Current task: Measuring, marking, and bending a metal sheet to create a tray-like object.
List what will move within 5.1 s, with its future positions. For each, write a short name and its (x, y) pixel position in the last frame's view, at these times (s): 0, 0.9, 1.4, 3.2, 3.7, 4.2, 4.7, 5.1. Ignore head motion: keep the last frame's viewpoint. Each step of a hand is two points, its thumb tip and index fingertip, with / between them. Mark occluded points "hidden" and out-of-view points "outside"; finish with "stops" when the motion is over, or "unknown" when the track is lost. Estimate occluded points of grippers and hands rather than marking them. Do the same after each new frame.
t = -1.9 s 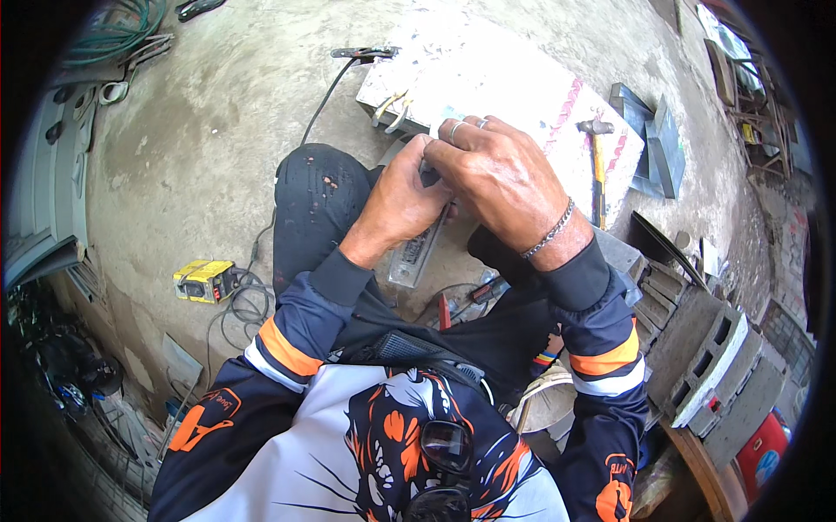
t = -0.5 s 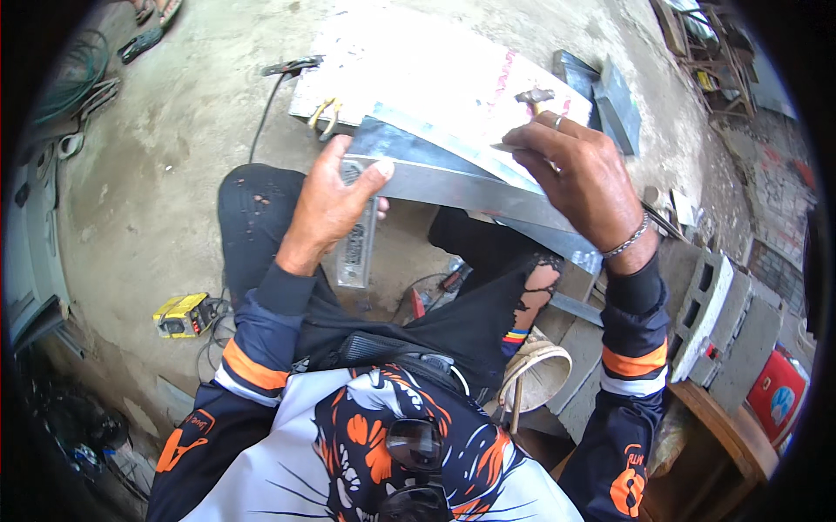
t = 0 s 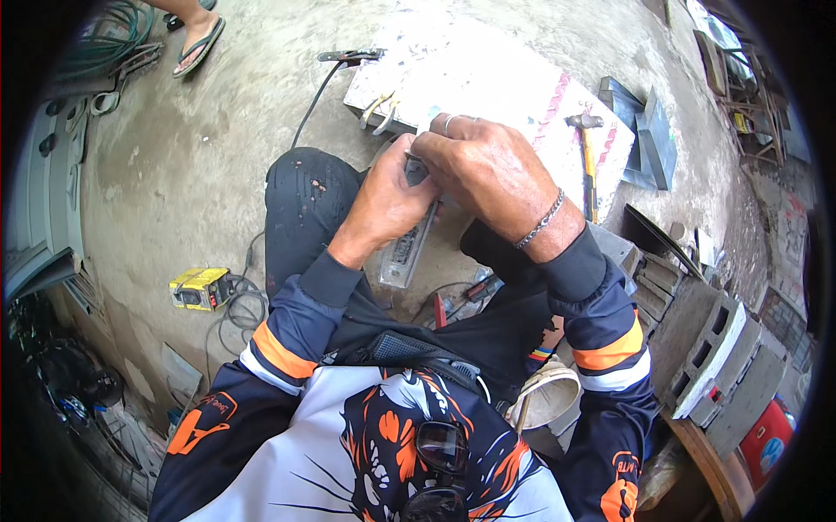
steel try square: (408, 245) (466, 193) (485, 198) (486, 212) (480, 213) (483, 218) (451, 224) (523, 196)
long galvanized sheet with folded edges: (431, 115) (465, 148) (517, 184) (522, 190) (527, 193) (574, 177) (653, 149) (588, 131)
left hand: (444, 172)/(439, 155) (453, 170)/(439, 156) (451, 171)/(440, 153) (446, 180)/(429, 143) (438, 183)/(428, 144) (388, 180)/(378, 93) (363, 128)/(419, 128) (462, 91)/(483, 121)
right hand: (444, 173)/(430, 154) (495, 177)/(492, 171) (582, 216)/(578, 211) (604, 232)/(583, 228) (609, 254)/(602, 254) (652, 280)/(644, 275) (675, 249)/(705, 245) (611, 227)/(643, 231)

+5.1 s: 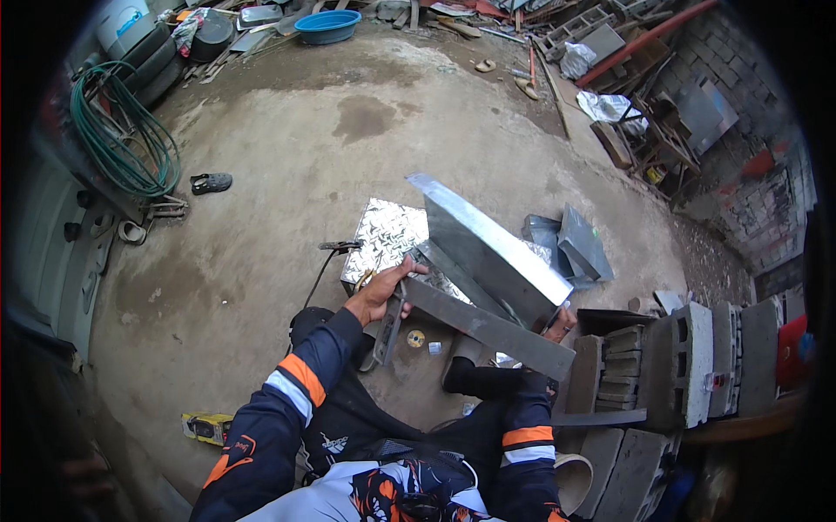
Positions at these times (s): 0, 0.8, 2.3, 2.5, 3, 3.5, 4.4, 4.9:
steel try square: (460, 315) (480, 250) (413, 298) (409, 310) (419, 303) (417, 296) stops
long galvanized sheet with folded edges: (490, 258) (494, 288) (473, 293) (473, 292) (476, 293) stops
left hand: (407, 258)/(425, 276) (428, 220)/(430, 236) (385, 258)/(382, 247) (389, 270)/(386, 261) (391, 261)/(387, 261) stops
right hand: (537, 317)/(559, 306) (537, 342)/(556, 331) (569, 306)/(573, 297) (568, 306)/(571, 296) stops

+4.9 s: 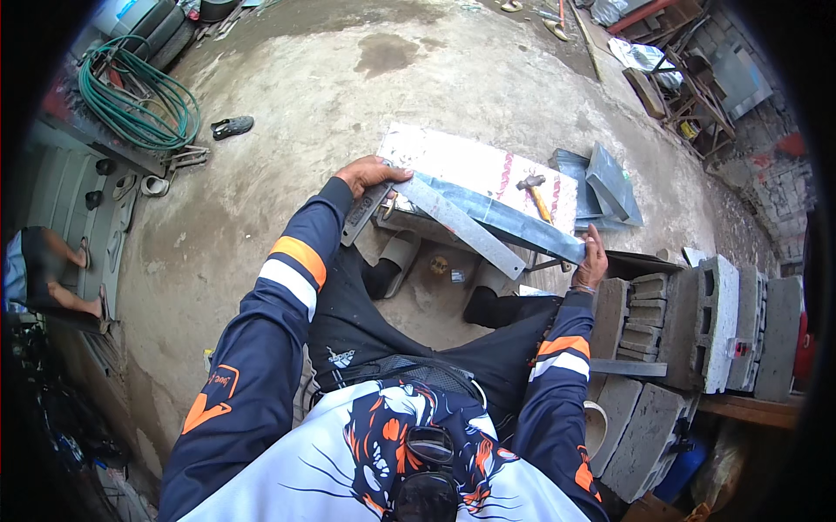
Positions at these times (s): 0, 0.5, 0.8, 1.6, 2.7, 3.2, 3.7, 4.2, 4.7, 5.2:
steel try square: (438, 207) (440, 206) (440, 207) (442, 203) (447, 203) (437, 211) (430, 218) (426, 221) stops
left hand: (413, 173)/(409, 178) (411, 174)/(405, 177) (411, 173)/(405, 176) (411, 170)/(406, 176) (411, 176)/(406, 180) (408, 179)/(405, 180) (404, 184)/(403, 181) (402, 190)/(399, 186) (399, 194)/(396, 191) (400, 197)/(396, 196)

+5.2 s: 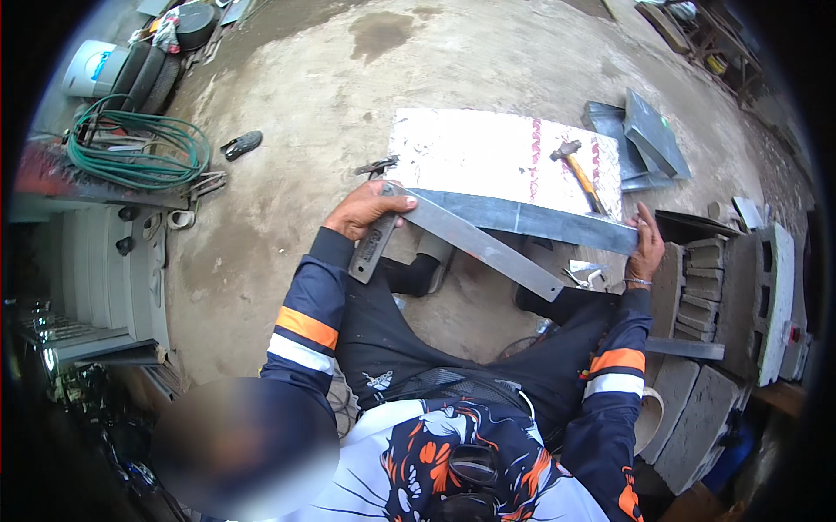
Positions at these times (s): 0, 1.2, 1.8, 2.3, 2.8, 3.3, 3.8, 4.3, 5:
steel try square: (451, 227) (458, 225) (458, 221) (456, 221) (456, 223) (458, 225) (459, 227) (462, 226) (439, 214)
right hand: (643, 223)/(640, 204) (637, 226)/(634, 204) (641, 226)/(637, 206) (641, 224)/(636, 204) (642, 225)/(638, 204) (639, 222)/(636, 203) (638, 223)/(636, 203) (663, 227)/(661, 215) (449, 203)/(453, 193)

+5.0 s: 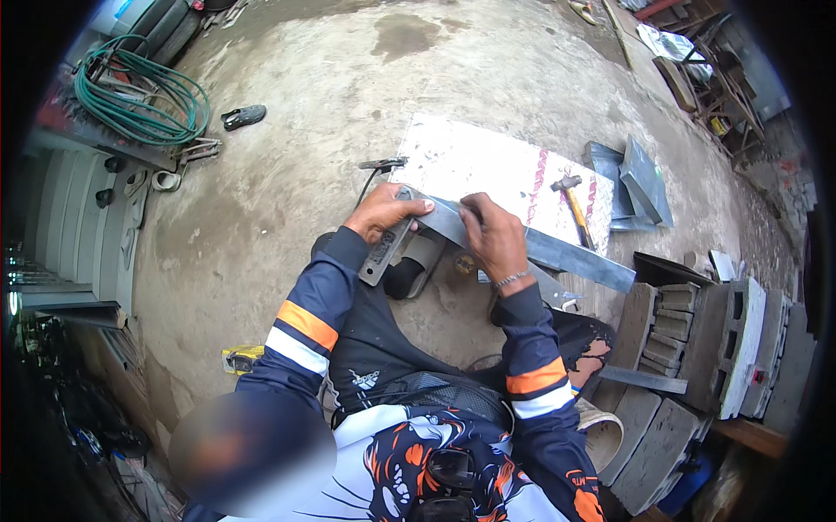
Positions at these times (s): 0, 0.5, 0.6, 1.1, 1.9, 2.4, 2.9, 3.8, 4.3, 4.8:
steel try square: (447, 222) (428, 221) (427, 221) (440, 225) (460, 231) (465, 232) (444, 224) (439, 226) (452, 226) (465, 232)
long galvanized sheet with folded edges: (536, 245) (521, 238) (520, 237) (534, 244) (511, 230) (525, 238) (530, 241) (538, 242) (553, 248) (529, 241)
small metal scriber: hidden hidden hidden hidden (509, 243) (543, 261) (439, 195) (452, 206) (460, 212) (553, 274)
right hand: (464, 213)/(470, 204) (433, 194)/(436, 188) (433, 194)/(436, 188) (441, 197)/(440, 194) (518, 248)/(520, 245) (555, 267)/(556, 262) (446, 197)/(448, 191) (436, 194)/(437, 191) (473, 218)/(472, 214) (564, 278)/(564, 278)

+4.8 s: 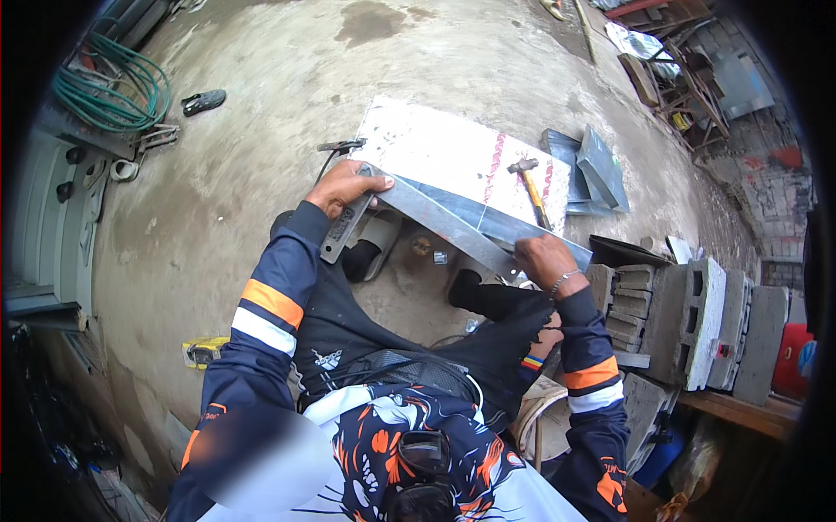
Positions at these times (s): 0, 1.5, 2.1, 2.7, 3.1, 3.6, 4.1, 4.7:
steel try square: (423, 210) (401, 263) (386, 236) (345, 251) (282, 212) (380, 94) (397, 122) (432, 127)
long galvanized sheet with folded edges: (486, 218) (472, 228) (477, 222) (479, 188) (480, 197) (478, 210) (468, 213) (474, 233)
left hand: (389, 183)/(388, 177) (373, 262)/(368, 193) (344, 216)/(337, 220) (295, 240)/(293, 249) (227, 247)/(233, 252) (339, 86)/(338, 94) (375, 128)/(365, 132) (459, 210)/(462, 181)
right hand: (522, 254)/(522, 255) (509, 257)/(524, 202) (515, 251)/(525, 198) (527, 188)/(528, 151) (522, 204)/(526, 165) (509, 229)/(523, 187) (507, 233)/(520, 187) (506, 241)/(526, 192)

